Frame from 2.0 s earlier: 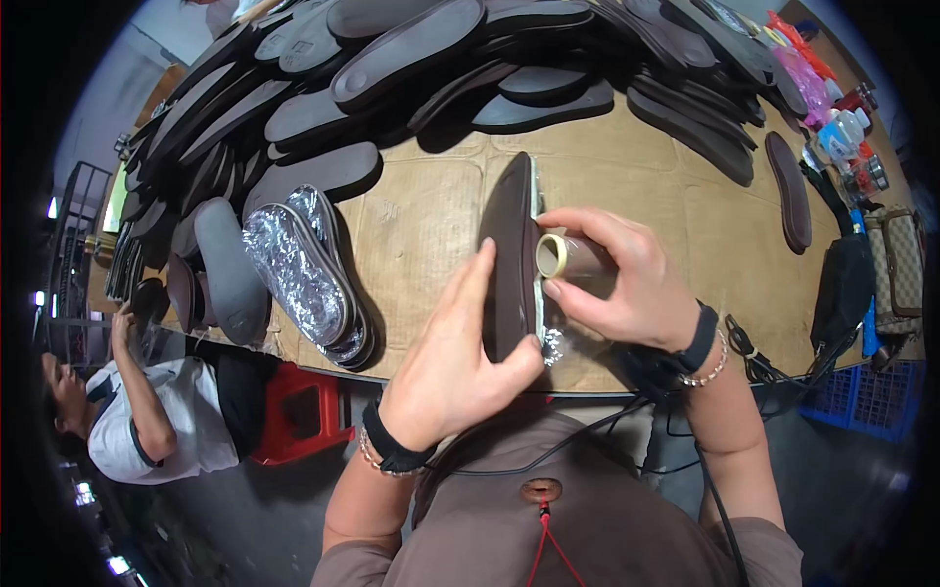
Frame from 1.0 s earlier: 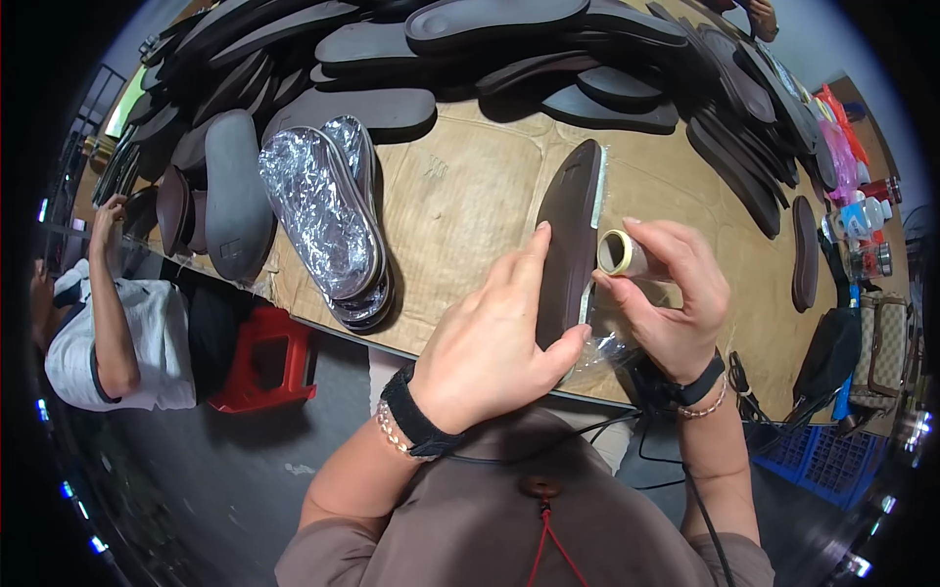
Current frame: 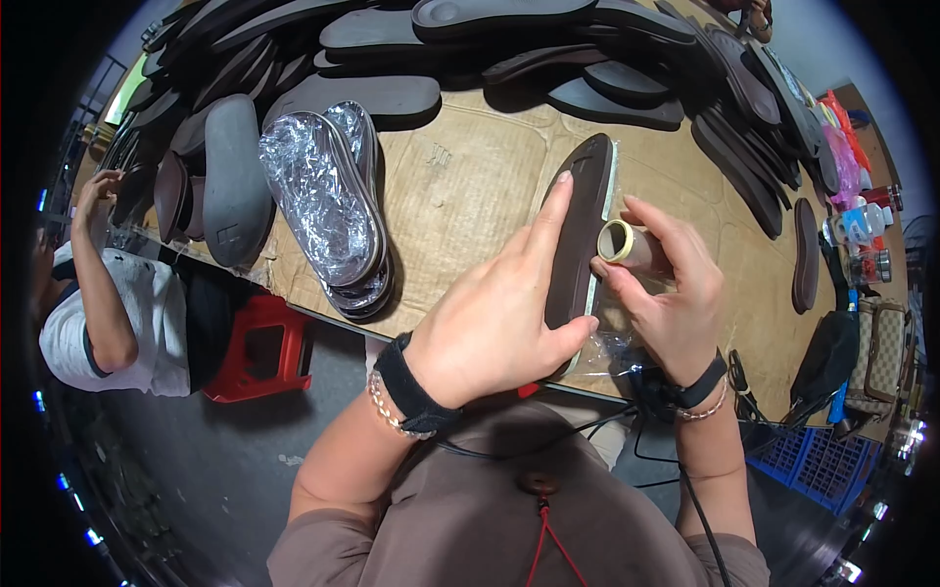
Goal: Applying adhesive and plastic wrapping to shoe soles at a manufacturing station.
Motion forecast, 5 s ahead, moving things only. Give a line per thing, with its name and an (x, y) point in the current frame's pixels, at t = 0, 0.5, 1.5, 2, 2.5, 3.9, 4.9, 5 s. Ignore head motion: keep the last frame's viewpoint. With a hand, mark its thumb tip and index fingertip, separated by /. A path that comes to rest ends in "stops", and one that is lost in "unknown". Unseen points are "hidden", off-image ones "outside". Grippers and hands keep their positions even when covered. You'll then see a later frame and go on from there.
dark brown shoe sole with pale edge: (580, 249) (580, 254) (587, 278) (588, 280) (590, 274) (589, 273) (566, 292) (564, 293)
roll of clear masking film with yellow tape: (630, 245) (626, 246) (651, 248) (648, 244) (648, 242) (654, 224) stops
left hand: (581, 320)/(551, 180) (570, 270)/(572, 147) (580, 298)/(610, 184) (583, 298)/(611, 182) (596, 268)/(613, 195) (595, 263)/(623, 188) (587, 263)/(605, 188) unknown
right hand: (602, 262)/(625, 212) (597, 266)/(617, 217) (620, 267)/(651, 218) (622, 261)/(652, 215) (616, 270)/(644, 228) (619, 236)/(655, 205) stops

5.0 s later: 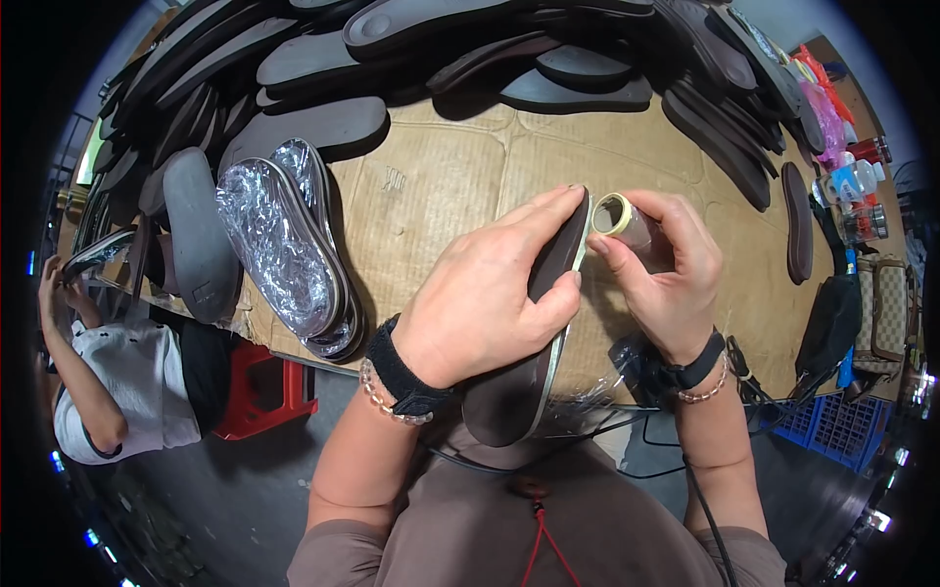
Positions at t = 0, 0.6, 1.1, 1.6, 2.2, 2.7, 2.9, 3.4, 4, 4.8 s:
dark brown shoe sole with pale edge: (540, 309) (531, 318) (530, 322) (526, 326) (525, 325) (515, 326) (516, 328) (526, 327) (537, 328) (542, 330)
roll of clear masking film with yellow tape: (623, 222) (612, 224) (616, 239) (618, 227) (605, 229) (598, 237) (594, 233) (602, 231) (606, 227) (616, 229)
right hand: (592, 240)/(623, 202) (584, 241)/(613, 204) (593, 256)/(612, 214) (592, 241)/(620, 210) (580, 241)/(614, 210) (580, 254)/(603, 207) (584, 253)/(603, 209) (586, 249)/(607, 209) (593, 244)/(615, 213) (602, 247)/(623, 206)

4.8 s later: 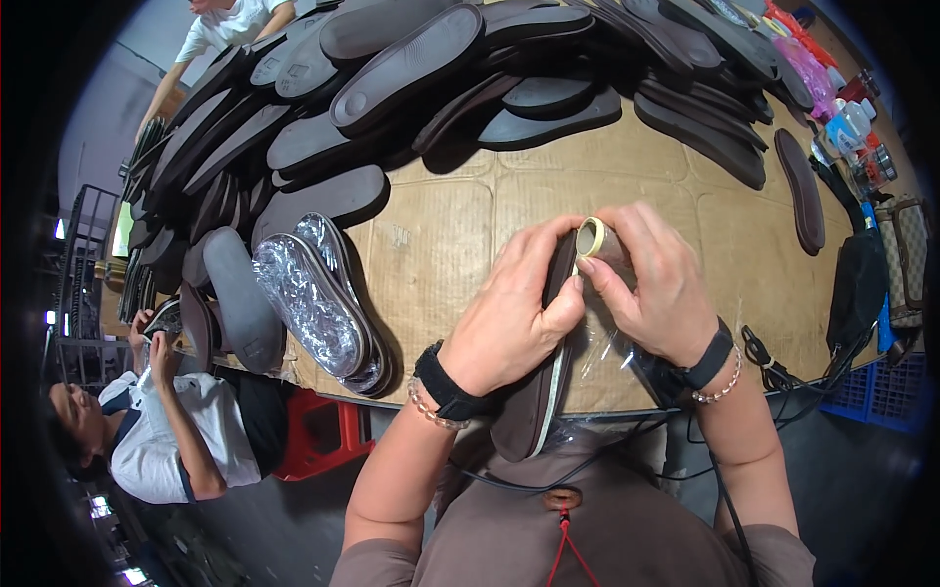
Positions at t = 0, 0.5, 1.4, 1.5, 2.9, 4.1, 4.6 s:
dark brown shoe sole with pale edge: (543, 349) (550, 353) (573, 353) (572, 354) (534, 363) (545, 365) (538, 368)
roll of clear masking film with yellow tape: (602, 244) (604, 241) (834, 202) (836, 207) (799, 336) stops
left hand: (577, 282)/(567, 224) (572, 267)/(572, 220) (560, 277)/(554, 224) (559, 277)/(553, 224) (528, 294)/(514, 235) (550, 283)/(524, 228) (534, 286)/(518, 235)
right hand: (587, 264)/(599, 221) (584, 258)/(601, 220) (821, 181)/(825, 183) (822, 189)/(834, 192) (679, 514)/(687, 515) (538, 411)/(558, 388) (632, 321)/(622, 288)

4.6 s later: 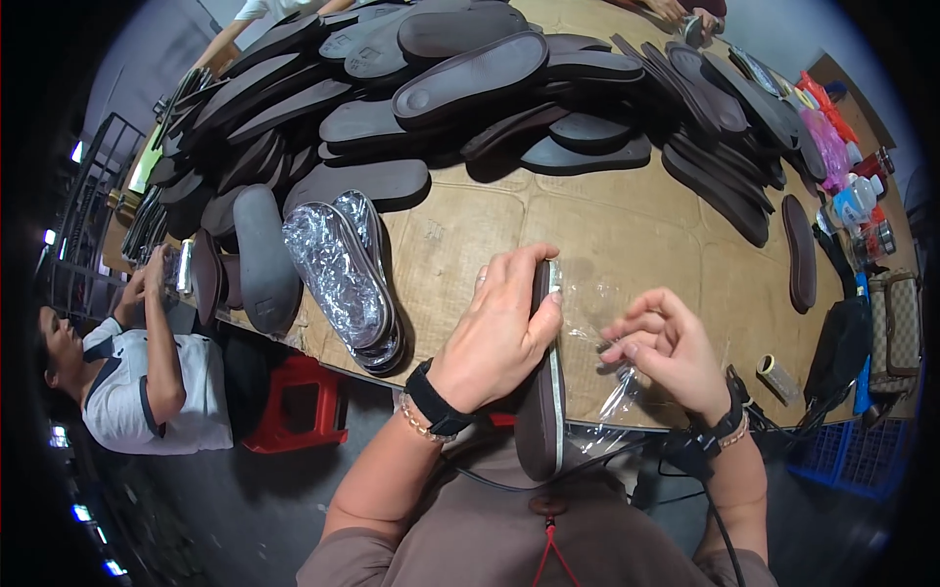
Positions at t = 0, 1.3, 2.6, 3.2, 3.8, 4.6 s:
dark brown shoe sole with pale edge: (542, 373) (544, 397) stops
left hand: (552, 298)/(543, 251) (574, 353)/(579, 287) (576, 352)/(577, 286) stops
right hand: (630, 344)/(626, 314) (602, 310)/(591, 336) (595, 329)/(582, 337) (588, 329)/(589, 335) (592, 330)/(596, 330) (588, 325)/(595, 329)

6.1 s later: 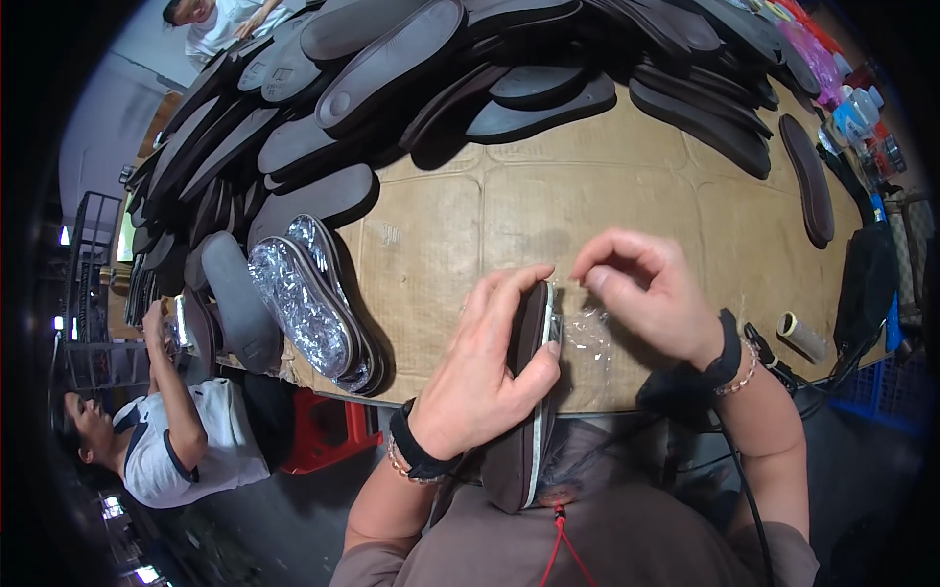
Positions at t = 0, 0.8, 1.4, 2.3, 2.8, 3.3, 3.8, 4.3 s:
dark brown shoe sole with pale edge: (524, 396) (529, 387) (496, 386) (532, 381) (534, 381) (541, 383) (540, 384) (536, 395)
left hand: (548, 352)/(541, 273) (558, 346)/(541, 260) (511, 336)/(509, 267) (557, 339)/(550, 255) (558, 336)/(551, 255) (562, 332)/(552, 254) (565, 325)/(555, 259) (533, 278)/(529, 268)
right hand: (592, 277)/(577, 273) (560, 358)/(569, 342) (528, 320)/(533, 312) (564, 301)/(566, 304) (568, 303)/(570, 303) (571, 304)/(576, 301) (568, 293)/(572, 298) (563, 280)/(554, 278)

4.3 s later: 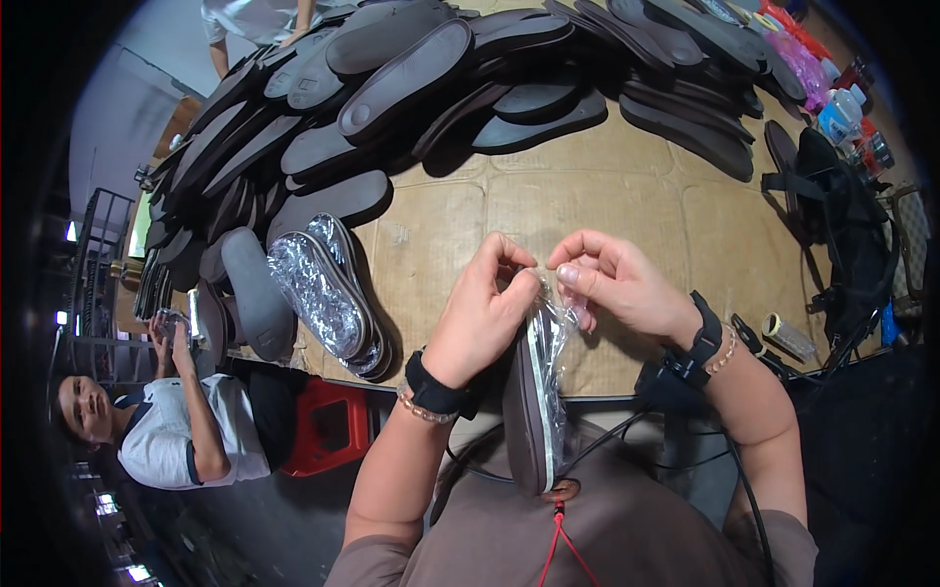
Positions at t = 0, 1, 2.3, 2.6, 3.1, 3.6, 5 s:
dark brown shoe sole with pale edge: (533, 382) (517, 275) stops
left hand: (530, 272)/(527, 265) (629, 322)/(635, 282) (685, 248)/(685, 217) (682, 257)/(695, 227) (692, 270)/(712, 241) (699, 251)/(705, 212) (667, 127)/(659, 96)
right hand: (556, 270)/(549, 271) (579, 233)/(592, 229) (655, 176)/(648, 176) (655, 198)/(645, 188) (683, 264)/(675, 189) (699, 296)/(680, 234) (605, 348)/(633, 305)

